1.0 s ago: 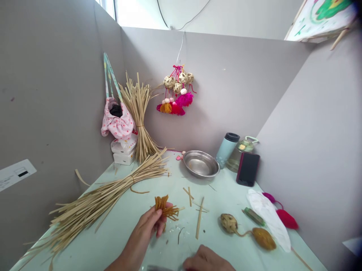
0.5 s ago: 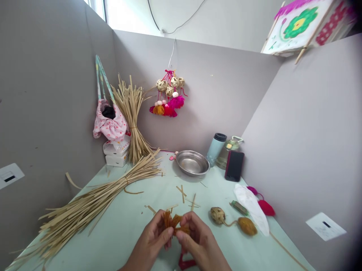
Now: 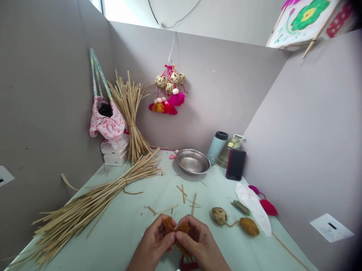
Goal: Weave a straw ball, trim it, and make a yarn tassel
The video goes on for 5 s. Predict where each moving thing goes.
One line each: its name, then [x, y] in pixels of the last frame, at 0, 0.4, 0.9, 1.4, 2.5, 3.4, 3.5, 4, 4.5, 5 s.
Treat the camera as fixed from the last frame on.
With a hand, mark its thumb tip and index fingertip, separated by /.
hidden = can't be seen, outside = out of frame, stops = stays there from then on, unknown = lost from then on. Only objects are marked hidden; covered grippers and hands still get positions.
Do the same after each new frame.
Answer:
mustard yellow yarn tassel: [176, 230] [179, 229] [185, 240] [181, 234] [168, 248] [171, 239] [170, 243] [170, 254] [169, 244] [177, 248]
left hand: [178, 230]/[176, 230] [175, 227]/[174, 218] [173, 226]/[174, 225] [174, 232]/[175, 231] [173, 225]/[171, 233] [176, 234]/[174, 235] [179, 236]/[176, 236] [178, 232]/[176, 244] [172, 221]/[170, 234] [178, 233]/[175, 237]
right hand: [176, 232]/[178, 231] [182, 224]/[182, 223] [177, 226]/[174, 228] [177, 232]/[178, 228] [175, 232]/[175, 239] [179, 225]/[179, 236] [178, 225]/[180, 235] [178, 227]/[184, 246] [184, 221]/[182, 237] [180, 229]/[183, 239]

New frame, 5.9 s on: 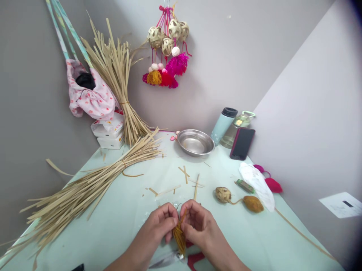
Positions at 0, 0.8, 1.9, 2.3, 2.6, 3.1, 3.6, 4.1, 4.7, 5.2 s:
mustard yellow yarn tassel: [179, 236] [177, 234] [172, 238] [175, 242] [177, 242] [177, 246] [177, 239] [177, 243] [176, 242] [175, 237]
right hand: [178, 224]/[183, 220] [184, 208]/[194, 229] [194, 220]/[185, 224] [183, 213]/[184, 223] [184, 212]/[186, 221] [189, 203]/[187, 212] [183, 216]/[188, 226] [180, 220]/[185, 224] [178, 224]/[183, 218] [179, 225]/[181, 227]

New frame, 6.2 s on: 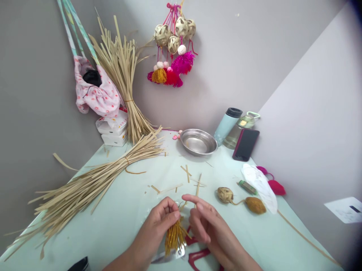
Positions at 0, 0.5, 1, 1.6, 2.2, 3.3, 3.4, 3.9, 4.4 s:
mustard yellow yarn tassel: [175, 233] [180, 238] [178, 236] [178, 237] [177, 232] [179, 234] [179, 233] [184, 243] [179, 235]
left hand: [182, 210]/[177, 218] [183, 212]/[181, 221] [183, 212]/[180, 220] [184, 215]/[179, 221] [183, 209]/[179, 217] [183, 210]/[180, 217] [183, 212]/[180, 219] [192, 226]/[191, 224] [185, 212]/[181, 220]
right hand: [195, 201]/[184, 201] [185, 212]/[189, 225] [183, 215]/[186, 219] [182, 219]/[187, 215] [182, 218]/[186, 214] [184, 224]/[185, 224] [186, 223]/[188, 226] [193, 204]/[191, 202] [188, 209]/[185, 203]

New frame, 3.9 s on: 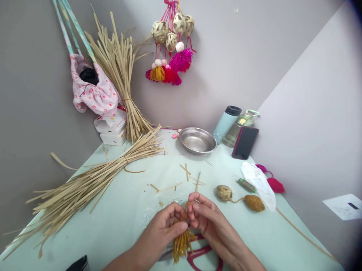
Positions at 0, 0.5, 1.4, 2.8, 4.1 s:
mustard yellow yarn tassel: [183, 241] [178, 233] [179, 237] [177, 233] [177, 228]
left hand: [190, 224]/[190, 223] [183, 210]/[180, 218] [185, 215]/[181, 219] [183, 213]/[180, 219] [179, 204]/[178, 214]
right hand: [192, 203]/[190, 200] [186, 207]/[184, 201] [186, 210]/[190, 223] [182, 218]/[187, 222] [183, 210]/[188, 217]

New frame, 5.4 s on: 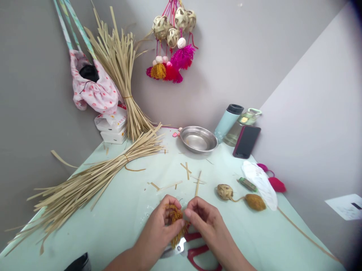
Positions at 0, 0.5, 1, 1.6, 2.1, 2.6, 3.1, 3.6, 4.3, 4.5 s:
mustard yellow yarn tassel: [177, 225] [179, 227] [178, 228] [177, 228] [176, 231] [173, 226] [175, 230] [177, 232] [175, 226] [177, 223]
left hand: [186, 218]/[180, 211] [184, 211]/[182, 212] [183, 212]/[180, 212] [182, 212]/[180, 213] [183, 211]/[180, 217] [181, 205]/[179, 213] [183, 208]/[180, 216] [185, 213]/[180, 218] [182, 207]/[181, 212] [181, 205]/[180, 211]
right hand: [184, 208]/[189, 217] [186, 206]/[189, 213] [192, 205]/[194, 204] [187, 207]/[188, 220] [184, 211]/[188, 220] [184, 211]/[187, 219] [184, 209]/[190, 228] [182, 212]/[187, 217] [180, 215]/[186, 221] [180, 215]/[186, 221]

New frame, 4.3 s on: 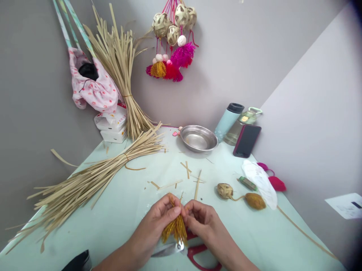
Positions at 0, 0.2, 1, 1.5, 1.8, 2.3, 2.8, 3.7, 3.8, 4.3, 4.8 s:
mustard yellow yarn tassel: [175, 225] [177, 222] [175, 221] [178, 235] [177, 231] [177, 233] stops
left hand: [182, 206]/[181, 211] [181, 204]/[180, 210] [179, 202]/[178, 208] [189, 217]/[183, 221] [183, 210]/[181, 216] [186, 213]/[182, 218] [184, 211]/[181, 216] [185, 214]/[181, 219] [186, 212]/[182, 218] [187, 215]/[182, 219] [187, 215]/[183, 219]
right hand: [180, 214]/[186, 220] [180, 214]/[186, 220] [183, 209]/[187, 220] [184, 210]/[192, 226] [187, 207]/[189, 217] [184, 212]/[187, 218] [185, 207]/[188, 220] [184, 219]/[188, 223] [184, 218]/[188, 222] [185, 220]/[188, 222] [185, 208]/[191, 225]

